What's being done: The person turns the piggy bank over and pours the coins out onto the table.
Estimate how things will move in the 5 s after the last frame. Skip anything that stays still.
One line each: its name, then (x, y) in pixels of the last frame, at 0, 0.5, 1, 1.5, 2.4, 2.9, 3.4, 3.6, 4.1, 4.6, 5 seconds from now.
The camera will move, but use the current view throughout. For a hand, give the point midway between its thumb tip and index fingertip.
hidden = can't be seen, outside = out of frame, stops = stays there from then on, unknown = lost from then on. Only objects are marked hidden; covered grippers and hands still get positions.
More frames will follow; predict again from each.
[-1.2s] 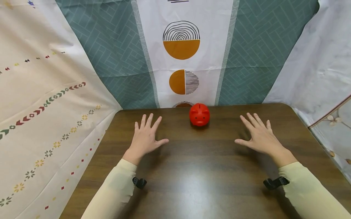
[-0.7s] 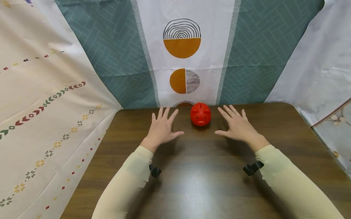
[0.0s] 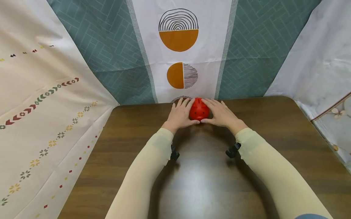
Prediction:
red piggy bank: (199, 109) (200, 109) (200, 110) (199, 116) (201, 128) (202, 131) stops
left hand: (195, 110) (196, 111) (196, 112) (196, 119) (198, 130) (199, 134) stops
right hand: (200, 111) (200, 112) (200, 113) (199, 119) unknown

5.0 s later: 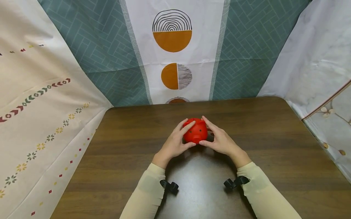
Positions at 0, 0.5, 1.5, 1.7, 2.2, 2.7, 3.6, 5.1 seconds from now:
left hand: (193, 133) (193, 132) (191, 128) (191, 128) (193, 131) (193, 130) (190, 126) (197, 134)

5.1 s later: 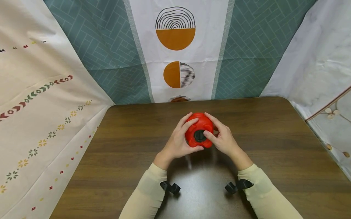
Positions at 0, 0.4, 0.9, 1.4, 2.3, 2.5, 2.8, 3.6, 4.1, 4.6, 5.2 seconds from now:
black round plug: (200, 136) (195, 131) (197, 130) (196, 130) (196, 130) (197, 129) stops
left hand: (199, 134) (194, 129) (194, 128) (193, 129) (195, 129) (195, 129) stops
right hand: (203, 124) (200, 129) (201, 129) (200, 129) (198, 131) stops

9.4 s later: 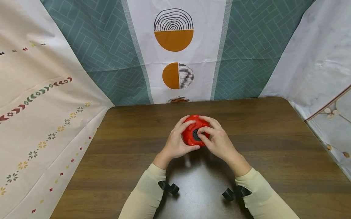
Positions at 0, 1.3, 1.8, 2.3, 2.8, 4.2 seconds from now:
black round plug: (198, 134) (197, 134) (197, 134) (199, 132) (205, 130) (246, 134)
right hand: (197, 136) (196, 134) (196, 133) (197, 132) (203, 130) (246, 135)

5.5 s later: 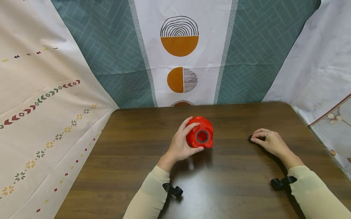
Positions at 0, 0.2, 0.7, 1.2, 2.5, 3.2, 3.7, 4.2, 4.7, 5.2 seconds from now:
left hand: (201, 136) (201, 136) (200, 136) (200, 136) (199, 133) (194, 126) stops
right hand: (250, 140) (250, 140) (250, 139) (237, 132) (205, 126) (202, 129) (200, 131) (203, 127) stops

